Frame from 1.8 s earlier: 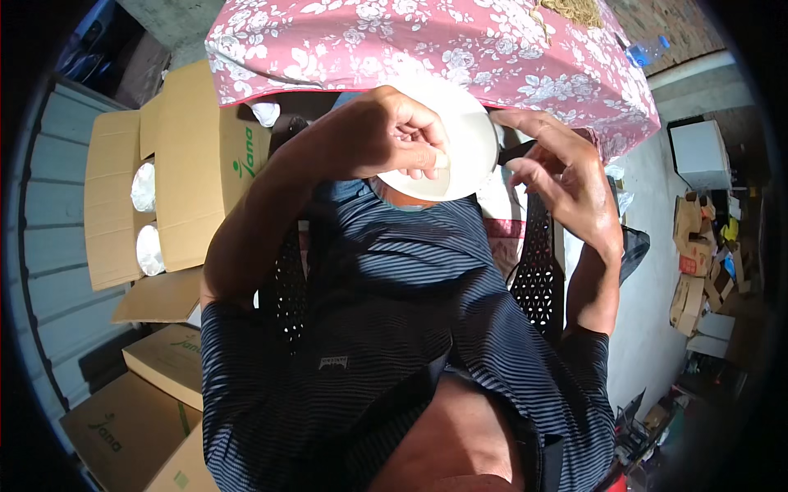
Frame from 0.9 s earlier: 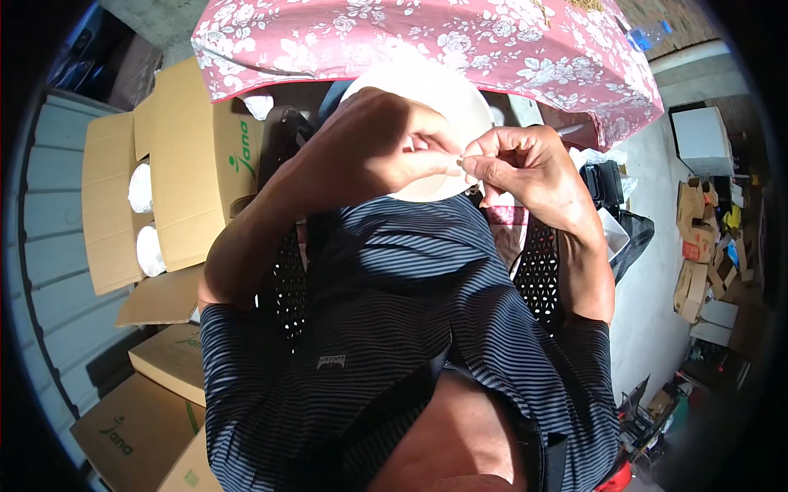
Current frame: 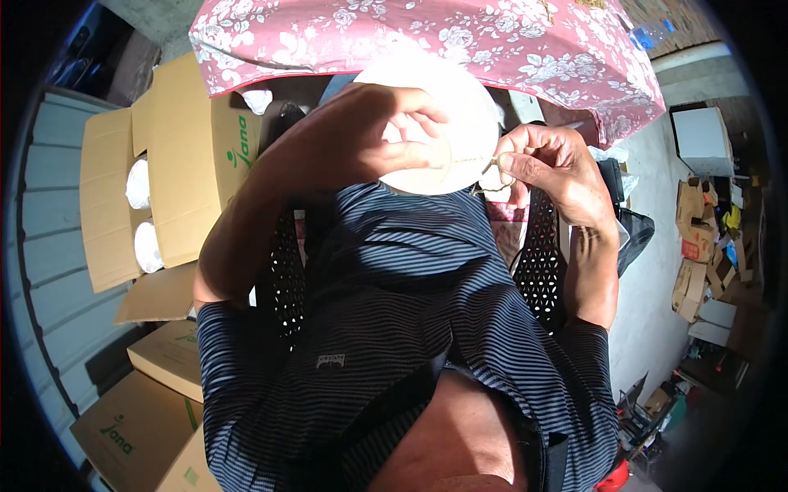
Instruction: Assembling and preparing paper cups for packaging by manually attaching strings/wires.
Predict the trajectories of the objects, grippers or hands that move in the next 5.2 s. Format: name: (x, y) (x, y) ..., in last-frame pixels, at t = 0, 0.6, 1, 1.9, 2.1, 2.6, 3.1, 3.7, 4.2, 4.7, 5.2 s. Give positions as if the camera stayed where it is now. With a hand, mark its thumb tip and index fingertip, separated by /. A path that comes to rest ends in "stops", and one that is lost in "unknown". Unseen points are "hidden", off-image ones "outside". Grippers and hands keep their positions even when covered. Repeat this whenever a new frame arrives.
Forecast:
orange printed paper cup: (433, 123) (430, 116) (431, 119) (414, 121) (407, 122) (406, 123) (407, 123) (394, 122) (401, 119) (392, 119) (414, 141)
tan twine string: (488, 166) (474, 178) (485, 173) (467, 127) (456, 124) (453, 125) (446, 129) (447, 135) (451, 128) (401, 85) (445, 90)
left hand: (431, 154)/(443, 120) (455, 158)/(450, 156) (445, 157)/(433, 154) (399, 130)/(392, 130) (403, 137)/(384, 138) (404, 141)/(385, 138) (422, 146)/(431, 117) (421, 137)/(429, 130) (398, 107)/(405, 112) (346, 56)/(369, 62) (452, 60)/(462, 71)
right hand: (503, 158)/(497, 164) (483, 166)/(469, 143) (495, 152)/(489, 157) (483, 140)/(492, 140) (470, 135)/(480, 132) (464, 135)/(472, 131) (456, 139)/(466, 134) (454, 140)/(464, 135) (453, 147)/(452, 135) (445, 140)/(437, 148) (465, 128)/(468, 89)

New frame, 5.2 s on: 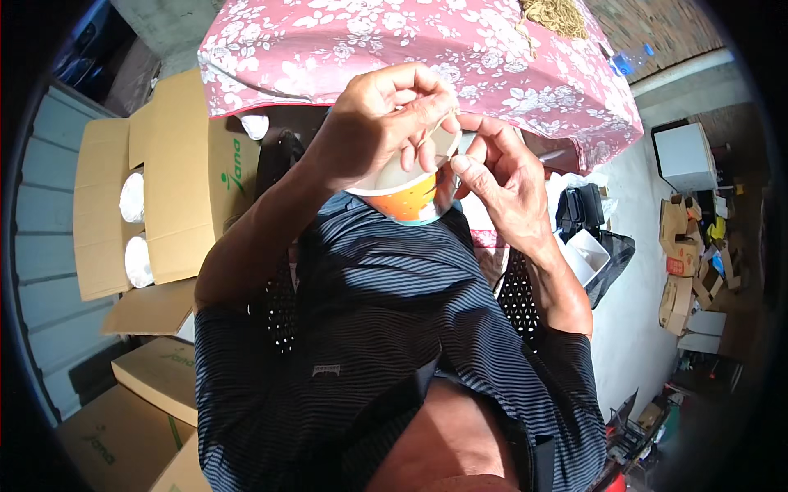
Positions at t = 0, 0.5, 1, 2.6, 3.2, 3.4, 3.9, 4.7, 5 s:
orange printed paper cup: (406, 172) (404, 172) (405, 166) (392, 161) (388, 156) (386, 156) (395, 159) (409, 173) (409, 176)
tan twine string: (436, 127) (429, 135) (438, 148) (418, 128) (403, 115) (401, 114) (433, 158) (460, 187) (484, 173)
left hand: (443, 100)/(451, 109) (445, 76)/(448, 85) (428, 147)/(419, 148) (404, 89)/(397, 68) (368, 59)/(364, 38) (362, 55)/(358, 36) (408, 155)/(401, 170) (453, 125)/(460, 151) (470, 164)/(450, 186)
right hand: (453, 161)/(456, 125) (425, 171)/(419, 159) (439, 155)/(427, 161) (425, 165)/(415, 176) (425, 168)/(414, 177) (425, 169)/(416, 178) (426, 162)/(417, 174) (483, 187)/(472, 153) (522, 164)/(514, 161)

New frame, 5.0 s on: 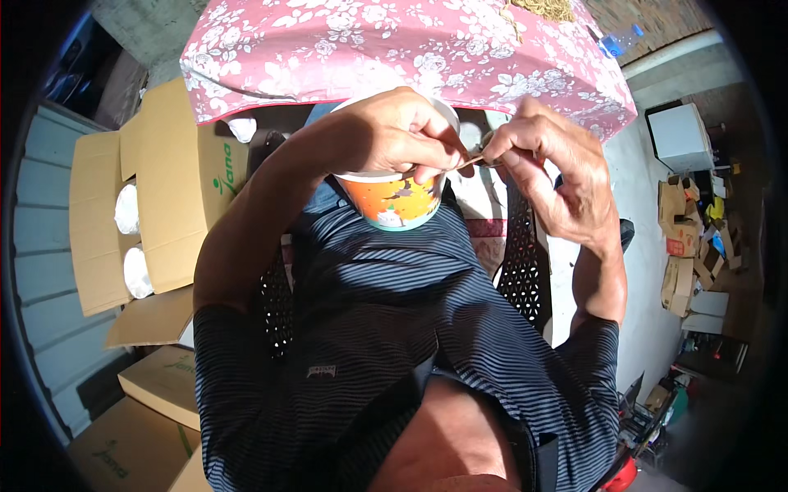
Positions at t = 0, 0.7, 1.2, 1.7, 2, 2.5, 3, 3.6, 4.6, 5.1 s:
tan twine string: (470, 161) (466, 161) (460, 179) (455, 173) (463, 166) (450, 174) (449, 175) (453, 175) (454, 167) (461, 165)
left hand: (456, 153)/(437, 177) (446, 194)/(438, 205) (437, 146)/(447, 139) (448, 205)/(464, 163) (455, 184)/(460, 156) (440, 166)/(443, 157) (437, 165)/(435, 154) (438, 170)/(436, 166) (445, 155)/(445, 139) (445, 158)/(439, 136)
right hand: (508, 150)/(499, 147) (463, 212)/(470, 159) (471, 192)/(476, 185) (475, 182)/(464, 190) (479, 163)/(464, 167) (456, 174)/(450, 173) (453, 179)/(448, 179) (456, 181)/(457, 182) (467, 172)/(460, 164) (472, 167)/(475, 163)

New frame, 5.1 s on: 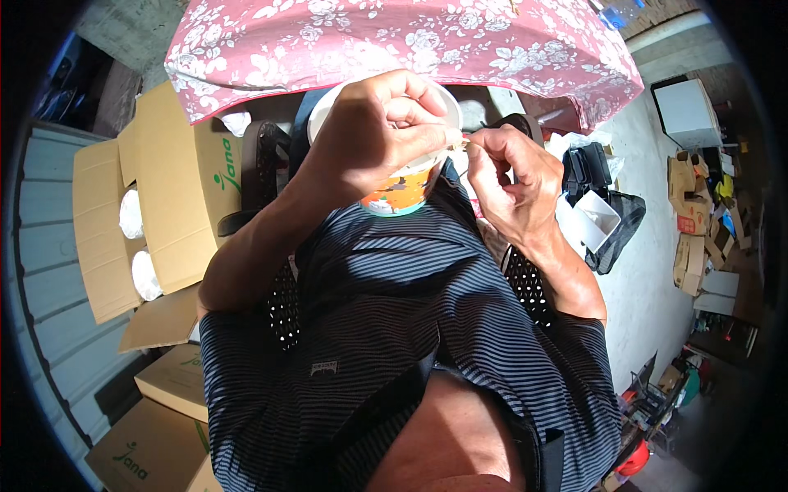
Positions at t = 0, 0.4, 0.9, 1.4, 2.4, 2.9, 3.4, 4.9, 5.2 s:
orange printed paper cup: (392, 153) (391, 153) (388, 152) (390, 144) (400, 130) (398, 152) (372, 166) (375, 182) (381, 177)
tan twine string: (459, 144) (455, 138) (453, 136) (471, 139) (556, 146) (565, 100) (490, 86) (433, 91) (422, 78)
left hand: (441, 137)/(434, 114) (445, 131)/(436, 112) (439, 129)/(430, 111) (427, 132)/(423, 115) (450, 157)/(448, 147) (422, 126)/(416, 117) (316, 114)/(342, 77) (409, 141)/(399, 99) (407, 123)/(400, 120)
right hand: (470, 146)/(473, 141) (470, 140)/(465, 140) (464, 144)/(456, 147) (488, 139)/(482, 150) (666, 149)/(640, 158) (665, 103)/(640, 87) (551, 93)/(539, 89) (493, 34)/(445, 28) (470, 19)/(428, 16)

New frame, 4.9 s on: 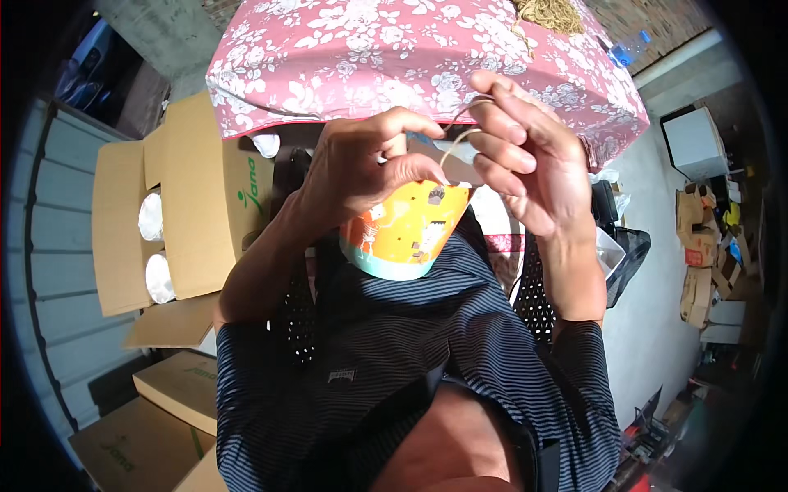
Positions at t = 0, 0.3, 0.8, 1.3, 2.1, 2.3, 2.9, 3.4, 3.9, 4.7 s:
orange printed paper cup: (404, 212) (409, 207) (410, 209) (410, 205) (408, 205) (391, 194) (390, 193) (395, 195) (402, 195) (402, 203)
tan twine string: (461, 135) (450, 123) (454, 143) (461, 144) (483, 147) (473, 159) (459, 158) (455, 153) (516, 163) (497, 165)
left hand: (435, 177)/(428, 139) (435, 161)/(428, 158) (441, 150)/(434, 150) (446, 152)/(438, 150) (419, 178)/(421, 158) (375, 161)/(376, 153) (356, 158)/(382, 138) (345, 167)/(389, 143) (366, 232)/(389, 216) (392, 176)/(409, 158)
right hand: (512, 87)/(473, 80) (493, 72)/(458, 67) (466, 136)/(451, 102) (454, 160)/(431, 127) (495, 147)/(491, 146) (489, 161)/(487, 154) (475, 146)/(470, 153) (468, 143)/(464, 151) (534, 149)/(523, 149) (529, 151)/(515, 151)

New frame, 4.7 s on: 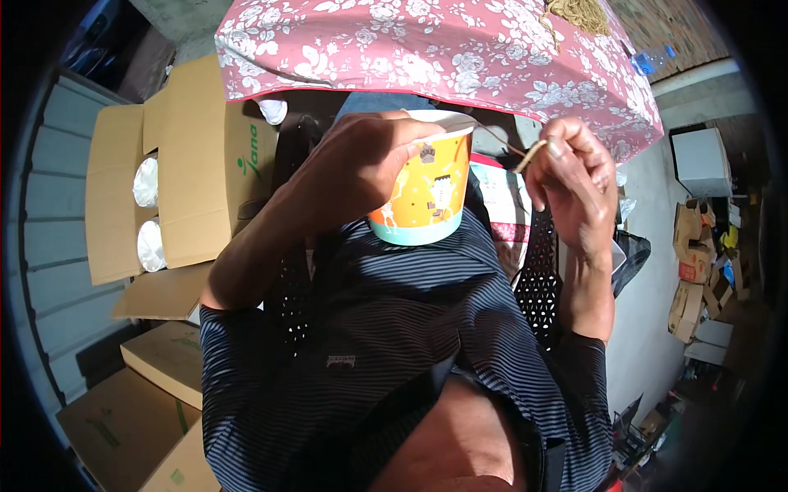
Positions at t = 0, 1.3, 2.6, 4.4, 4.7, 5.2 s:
tan twine string: (523, 153) (465, 144) (450, 143) (455, 163) (455, 155) (459, 165)
left hand: (411, 150)/(430, 134) (412, 147)/(419, 131) (406, 161)/(416, 145) (434, 160)/(432, 151) (431, 160)/(433, 140) (431, 168)/(439, 122)
right hand: (558, 143)/(542, 141) (484, 133)/(475, 144) (463, 139)/(454, 150) (462, 170)/(462, 157) (469, 163)/(468, 155) (470, 180)/(481, 179)

